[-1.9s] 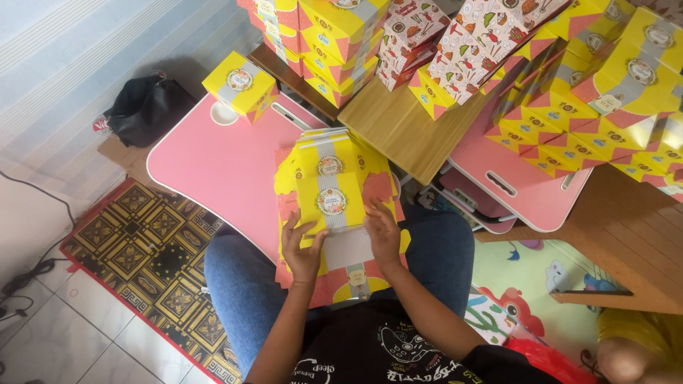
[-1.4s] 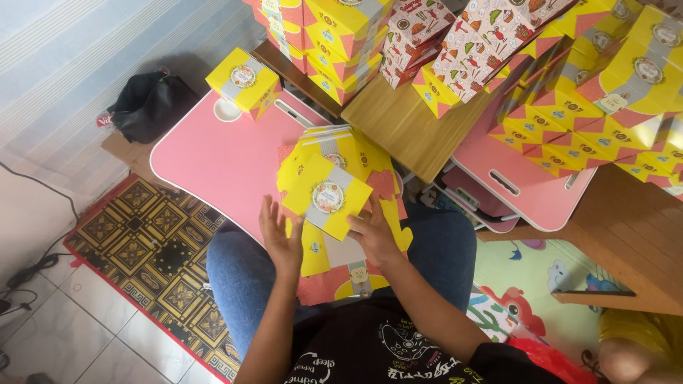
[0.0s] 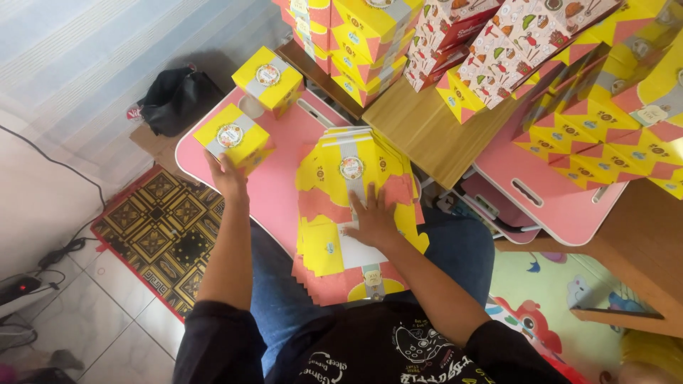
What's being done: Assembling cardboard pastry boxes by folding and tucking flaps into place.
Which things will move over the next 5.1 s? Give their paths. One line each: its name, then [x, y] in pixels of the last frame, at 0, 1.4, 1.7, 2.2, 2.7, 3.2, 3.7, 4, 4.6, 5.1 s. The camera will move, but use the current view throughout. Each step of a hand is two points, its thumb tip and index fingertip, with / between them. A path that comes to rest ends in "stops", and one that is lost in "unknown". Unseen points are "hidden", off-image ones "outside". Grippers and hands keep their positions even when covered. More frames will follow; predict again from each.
yellow pastry box: [232, 140] [234, 111] stops
yellow and white cardboard box blank: [355, 213] [355, 213] [355, 213] [355, 213] [355, 213] [363, 210] [368, 210] [369, 211] [372, 210] [351, 209]
left hand: [220, 151]/[202, 148] [220, 128]/[207, 120] [224, 135]/[195, 130] [332, 211]/[317, 189] [327, 210]/[311, 192] [316, 217]/[310, 212] [313, 213]/[317, 217] [310, 214]/[319, 213] [322, 218]/[341, 214] [366, 231]/[359, 205]

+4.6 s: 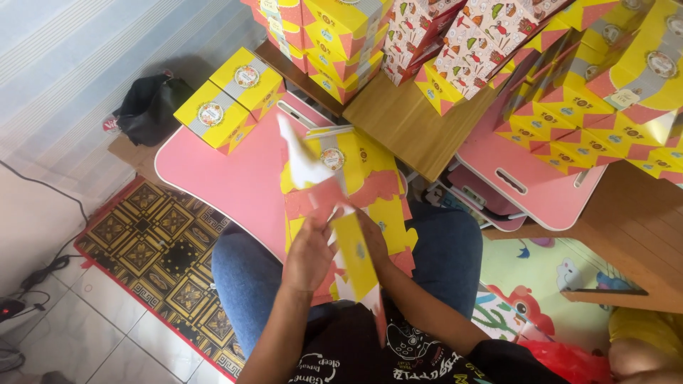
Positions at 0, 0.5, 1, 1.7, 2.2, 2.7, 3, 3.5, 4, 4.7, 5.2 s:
left hand: [306, 223]/[325, 218] [354, 232]/[345, 206] [356, 220]/[345, 192] [349, 197]/[330, 171] [347, 196]/[329, 171] [344, 195]/[332, 174] [310, 178]/[301, 152] [311, 174]/[289, 149] [312, 174]/[298, 151] [311, 172]/[288, 156] [310, 172]/[287, 156]
right hand: [359, 220]/[348, 206] [377, 197]/[375, 198] [369, 198]/[374, 185] [342, 168]/[359, 147] [330, 155]/[318, 134] [317, 151]/[299, 139] [319, 160]/[310, 136] [317, 160]/[312, 141] [318, 161]/[303, 146] [322, 162]/[312, 143] [326, 165]/[338, 137]

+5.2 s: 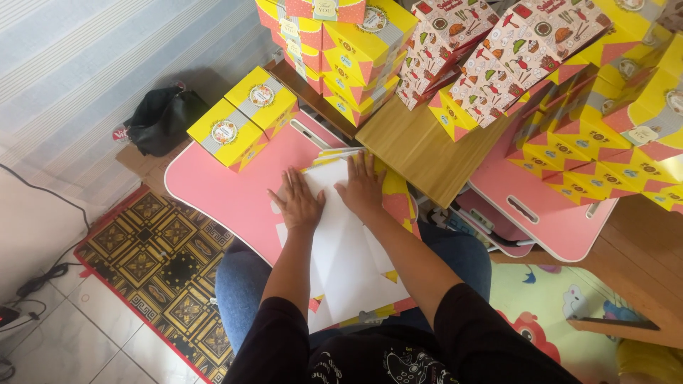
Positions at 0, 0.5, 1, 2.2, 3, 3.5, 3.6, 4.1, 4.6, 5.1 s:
left hand: [321, 189]/[298, 172] [325, 196]/[338, 176] [328, 198]/[335, 176] [295, 207]/[270, 194] [342, 200]/[322, 183] [341, 187]/[308, 172] [341, 188]/[307, 173] [344, 196]/[309, 184] [351, 214]/[317, 198] [307, 204]/[304, 190]
right hand: [337, 183]/[350, 156] [352, 181]/[366, 153] [324, 199]/[335, 174] [322, 202]/[332, 178] stops

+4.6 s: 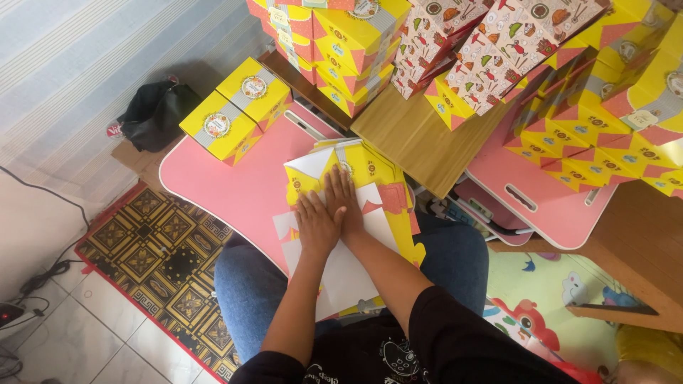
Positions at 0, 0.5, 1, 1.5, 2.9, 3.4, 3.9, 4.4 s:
left hand: [346, 208]/[311, 193] [302, 199]/[298, 186] [304, 200]/[292, 174] [303, 199]/[290, 173] [340, 201]/[321, 180] [328, 203]/[321, 180] [319, 207]/[319, 183] [315, 207]/[310, 185]
right hand: [320, 201]/[326, 174] [317, 199]/[326, 173] [316, 201]/[326, 176] [341, 190]/[327, 176] [364, 197]/[370, 179] [340, 215]/[341, 199] [347, 214]/[342, 201] [354, 213]/[367, 188]

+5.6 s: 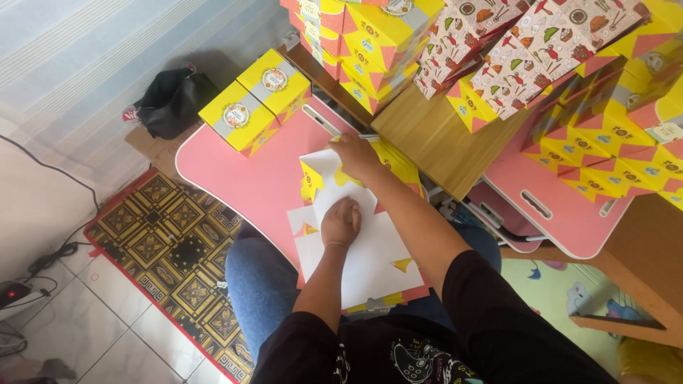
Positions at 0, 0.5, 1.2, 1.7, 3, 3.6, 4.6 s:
yellow and white cardboard box blank: [348, 227] [350, 232] [353, 241] [354, 240] [349, 231] [344, 224] [348, 223]
left hand: [353, 209]/[353, 208] [359, 210]/[357, 208] [375, 227]/[367, 229] [378, 228]/[369, 231] [358, 233]/[339, 210] [284, 231]/[281, 218] [334, 230]/[326, 203]
right hand: [346, 163]/[327, 144] [350, 171]/[337, 158] [359, 210]/[348, 209] [360, 191]/[348, 187] [355, 189]/[360, 152] [338, 216]/[334, 193] [330, 220]/[331, 193]

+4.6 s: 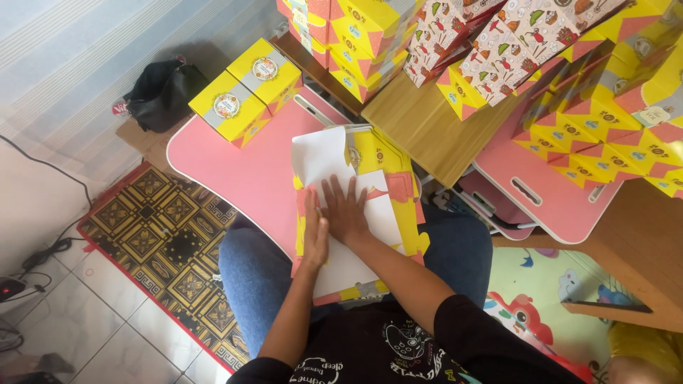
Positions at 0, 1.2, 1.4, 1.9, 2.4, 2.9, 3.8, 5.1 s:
yellow and white cardboard box blank: [340, 211] [337, 209] [338, 209] [337, 209] [338, 208] [337, 209] [333, 209] [343, 227]
left hand: [326, 217]/[317, 191] [334, 213]/[320, 193] [335, 213]/[314, 194] [331, 214]/[315, 195] [336, 214]/[316, 194] [334, 212]/[315, 193] [329, 212]/[316, 193] [311, 232]/[300, 216]
right hand: [322, 208]/[323, 181] [327, 211]/[323, 197] [327, 210]/[323, 196] [335, 204]/[329, 194] [358, 202]/[351, 190] [412, 184]/[400, 168] [331, 225]/[333, 197] [373, 236]/[382, 213]

